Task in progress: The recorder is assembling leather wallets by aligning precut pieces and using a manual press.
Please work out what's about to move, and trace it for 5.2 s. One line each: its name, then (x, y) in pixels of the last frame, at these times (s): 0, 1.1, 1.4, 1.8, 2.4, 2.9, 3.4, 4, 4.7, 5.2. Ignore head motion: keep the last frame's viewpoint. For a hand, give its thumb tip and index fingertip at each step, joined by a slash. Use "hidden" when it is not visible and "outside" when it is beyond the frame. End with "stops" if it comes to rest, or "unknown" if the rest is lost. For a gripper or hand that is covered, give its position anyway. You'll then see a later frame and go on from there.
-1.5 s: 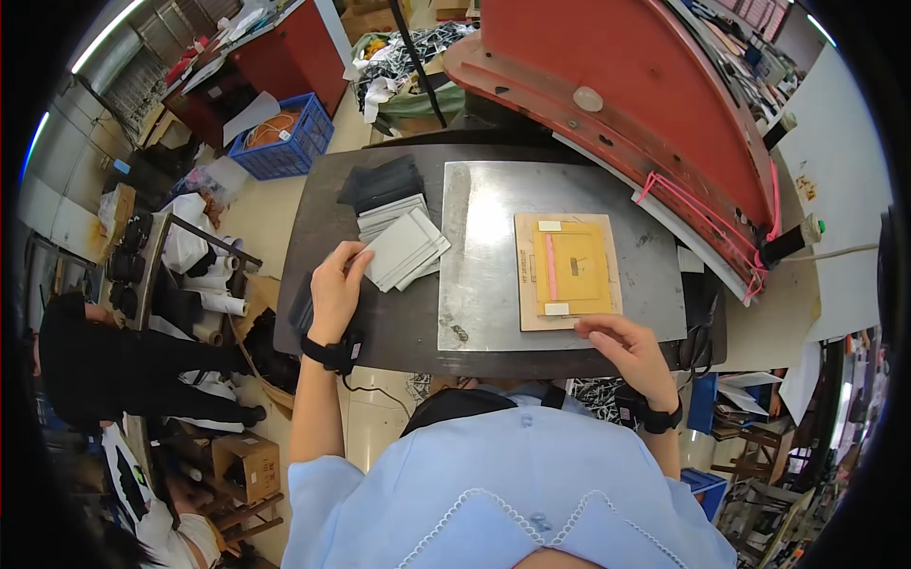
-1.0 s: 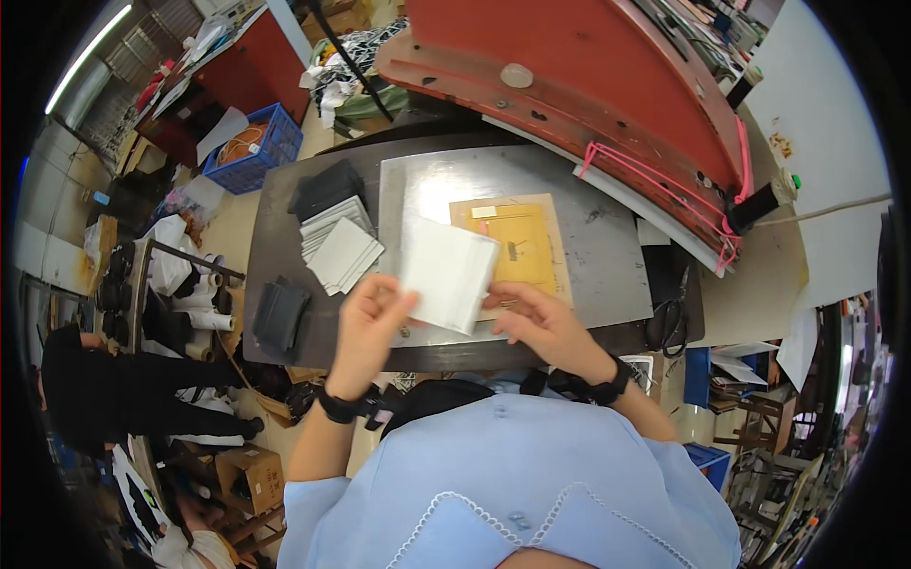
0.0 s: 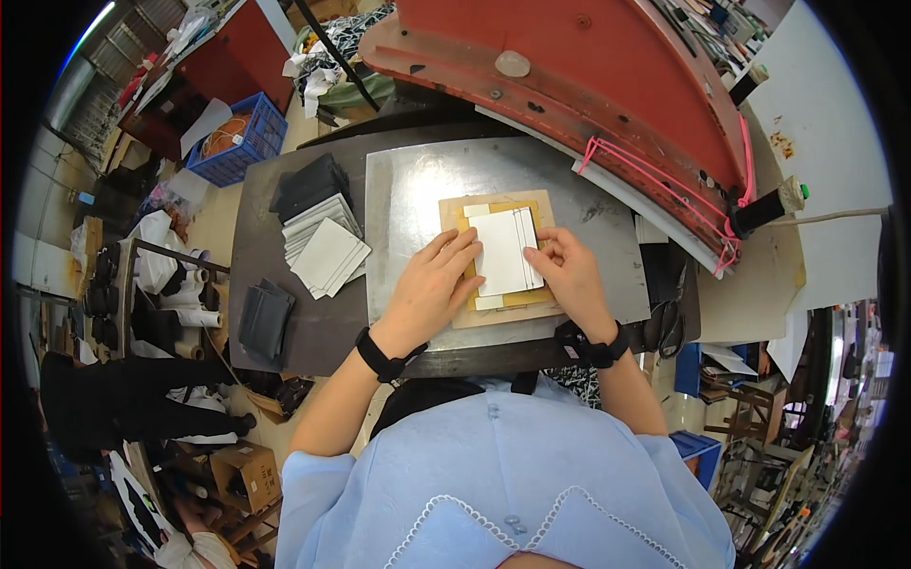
left hand: (477, 282)/(477, 245) (479, 284)/(483, 252) (483, 280)/(489, 251) (484, 280)/(491, 248) (485, 286)/(491, 255) (486, 288)/(489, 256) (483, 286)/(482, 253) (480, 281)/(478, 251) (477, 278)/(476, 252) (500, 384)/(508, 363)
right hand: (527, 252)/(533, 239) (529, 258)/(533, 243) (530, 259)/(535, 242) (529, 256)/(533, 240) (527, 258)/(533, 240) (513, 263)/(500, 233) (502, 270)/(497, 234) (502, 268)/(497, 236) (764, 213)/(794, 217) (740, 208)/(756, 189)

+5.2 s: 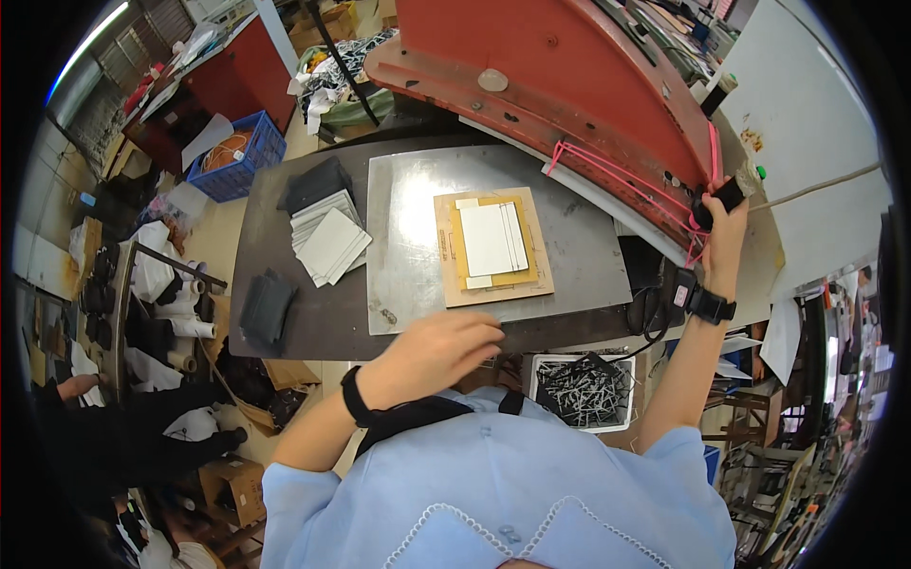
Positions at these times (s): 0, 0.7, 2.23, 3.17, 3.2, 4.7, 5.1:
white and black leather wallet piece: (492, 239) hidden hidden (496, 224) (496, 222) (543, 302) (503, 292)
red press swing arm: (562, 85) (554, 162) (540, 161) (562, 93) stops
left hand: (490, 355)/(497, 334) (613, 372)/(602, 245) (564, 397)/(542, 243) (486, 266)/(491, 252) (486, 265)/(490, 250) (523, 312)/(523, 254) (463, 282)/(470, 270)
right hand: (708, 195)/(723, 178) (781, 195)/(774, 171) (763, 179)/(745, 164) (605, 250)/(615, 219) (574, 257)/(575, 226) (575, 301)/(564, 292) (537, 281)/(532, 278)

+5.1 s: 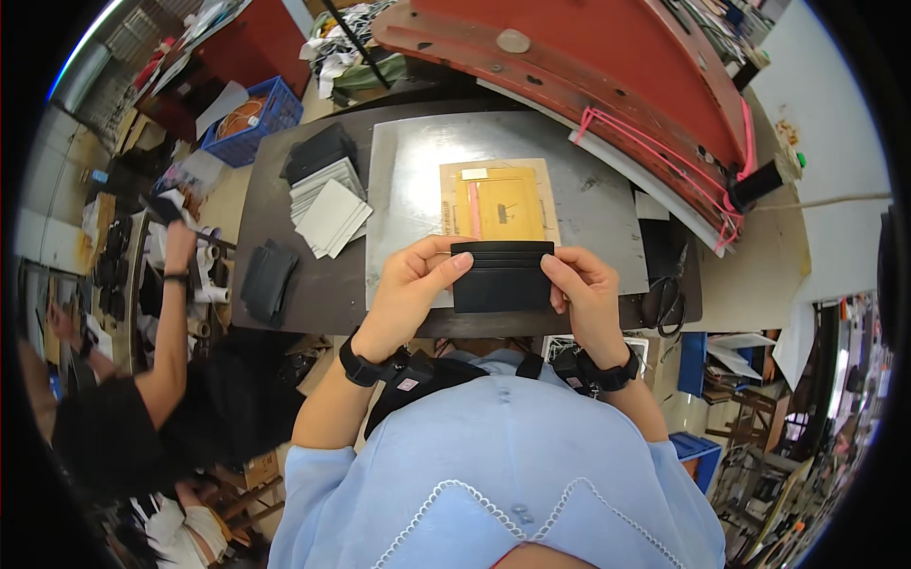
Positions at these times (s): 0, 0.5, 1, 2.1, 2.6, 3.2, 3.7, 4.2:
white and black leather wallet piece: (503, 276) (443, 307) (277, 270) (272, 279) stops
white and black leather wallet piece: (332, 216) (332, 216) (332, 216) (489, 258) (508, 214) (500, 216) stops
left hand: (463, 260)/(473, 246) (427, 306)/(425, 289) (271, 259)/(251, 242) (468, 243)/(468, 235) (466, 236)/(467, 210) (474, 243)/(475, 205) (478, 246)/(485, 211) (482, 242)/(486, 215)
right hand: (546, 262)/(541, 258) (485, 288)/(480, 271) (505, 273)/(497, 268) (516, 265)/(509, 271) (530, 213)/(536, 205) (524, 216)/(531, 208) stops

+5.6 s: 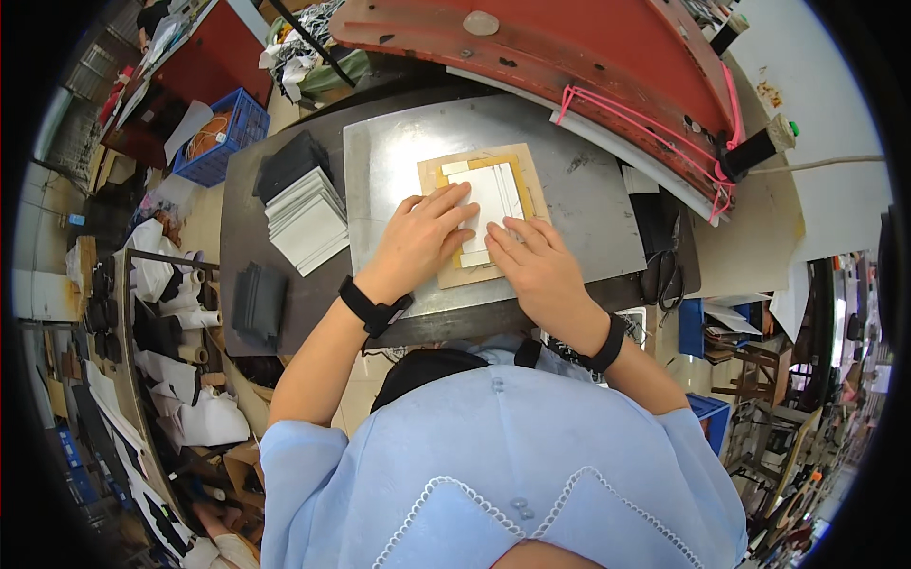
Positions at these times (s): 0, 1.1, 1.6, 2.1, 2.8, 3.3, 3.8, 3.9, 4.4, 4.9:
white and black leather wallet piece: (485, 208) (466, 248) (466, 248) (466, 248) (466, 248) (466, 248) (487, 206) (483, 207) (494, 178) (496, 254)
red press swing arm: (562, 46) (558, 42) (515, 108) (485, 124) (489, 135) (542, 78) (555, 49) (553, 29) stops
left hand: (465, 235)/(474, 208) (565, 358)/(586, 326) (525, 400)/(523, 266) (277, 347)/(336, 283) (282, 421)/(375, 308) (625, 355)/(661, 265) (490, 249)/(486, 219) (491, 246)/(489, 219) (441, 209)/(424, 179) (452, 219)/(473, 240)
right hand: (512, 267)/(497, 242) (703, 217)/(732, 174) (797, 155)/(768, 117) (774, 181)/(744, 163) (781, 180)/(743, 145) (783, 225)/(738, 170) (752, 177)/(771, 162) (701, 185)/(739, 159) (540, 188)/(533, 173) (539, 239)/(524, 221)

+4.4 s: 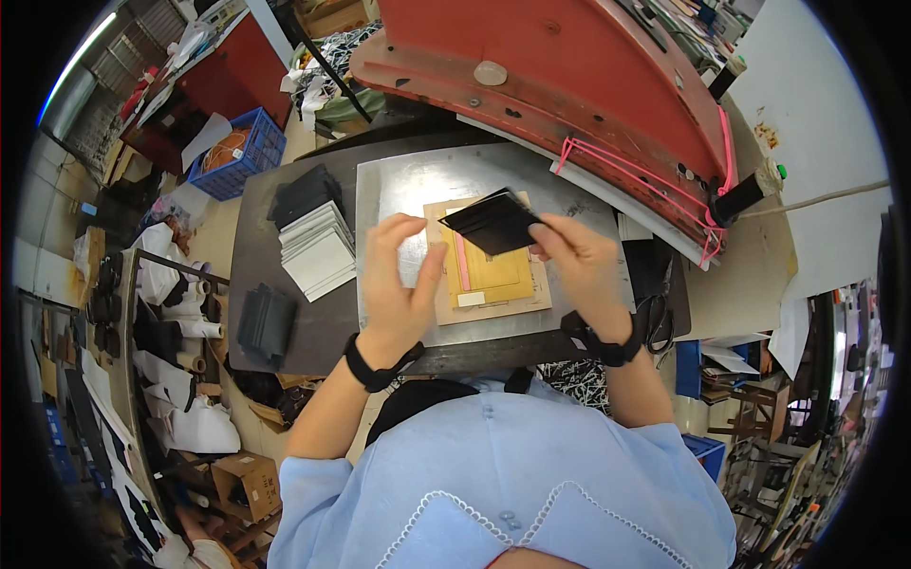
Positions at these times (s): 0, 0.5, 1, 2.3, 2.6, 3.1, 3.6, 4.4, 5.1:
white and black leather wallet piece: (494, 223) (491, 298) (498, 316) (394, 314) (286, 314) (280, 327) stops
white and black leather wallet piece: (320, 265) (320, 265) (320, 265) (320, 265) (320, 265) (320, 265) (310, 249) (494, 272) (496, 250)
left hand: (443, 250)/(428, 223) (452, 260)/(471, 280) (483, 278)/(493, 277) (378, 315)/(373, 293) (277, 307)/(259, 293) (310, 268)/(299, 259) (295, 261)/(287, 260) (451, 287)/(450, 273) (451, 280)/(449, 258)
right hand: (536, 234)/(530, 220) (532, 282)/(519, 265) (546, 320)/(528, 303) (530, 322)/(524, 309) (528, 318)/(519, 308) (528, 312)/(519, 304) (538, 312)/(529, 302) (519, 275)/(512, 276) (519, 252)/(520, 239)

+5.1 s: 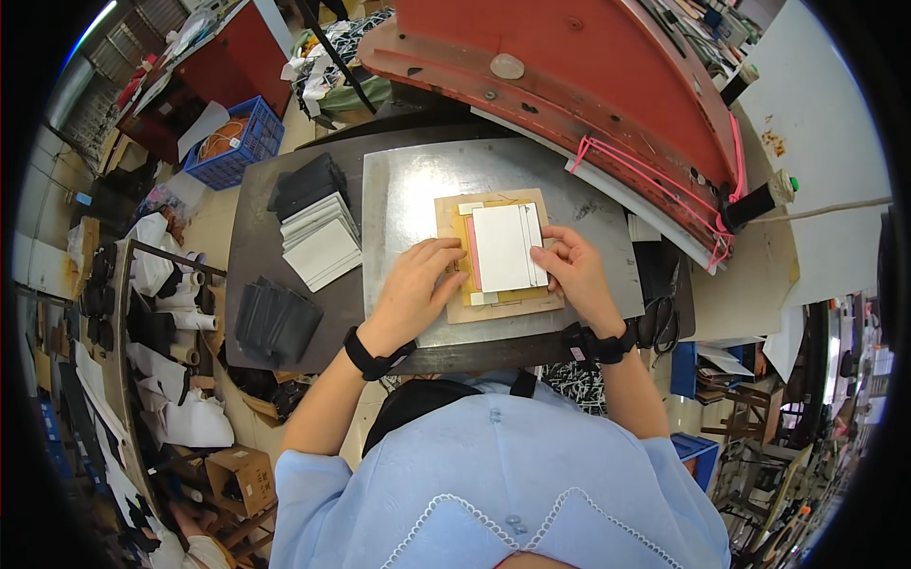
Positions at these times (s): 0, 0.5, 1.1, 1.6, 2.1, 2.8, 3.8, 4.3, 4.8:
left hand: (462, 277)/(460, 255) (466, 276)/(464, 251) (470, 282)/(472, 249) (477, 280)/(473, 247) (475, 287)/(477, 253) (479, 278)/(488, 246) stops
right hand: (532, 251)/(532, 237) (521, 252)/(526, 240) (521, 253)/(527, 242) (521, 251)/(526, 239) (519, 253)/(526, 236) (519, 259)/(527, 236) (519, 237)/(526, 232) (513, 269)/(501, 241) (532, 300)/(518, 277)

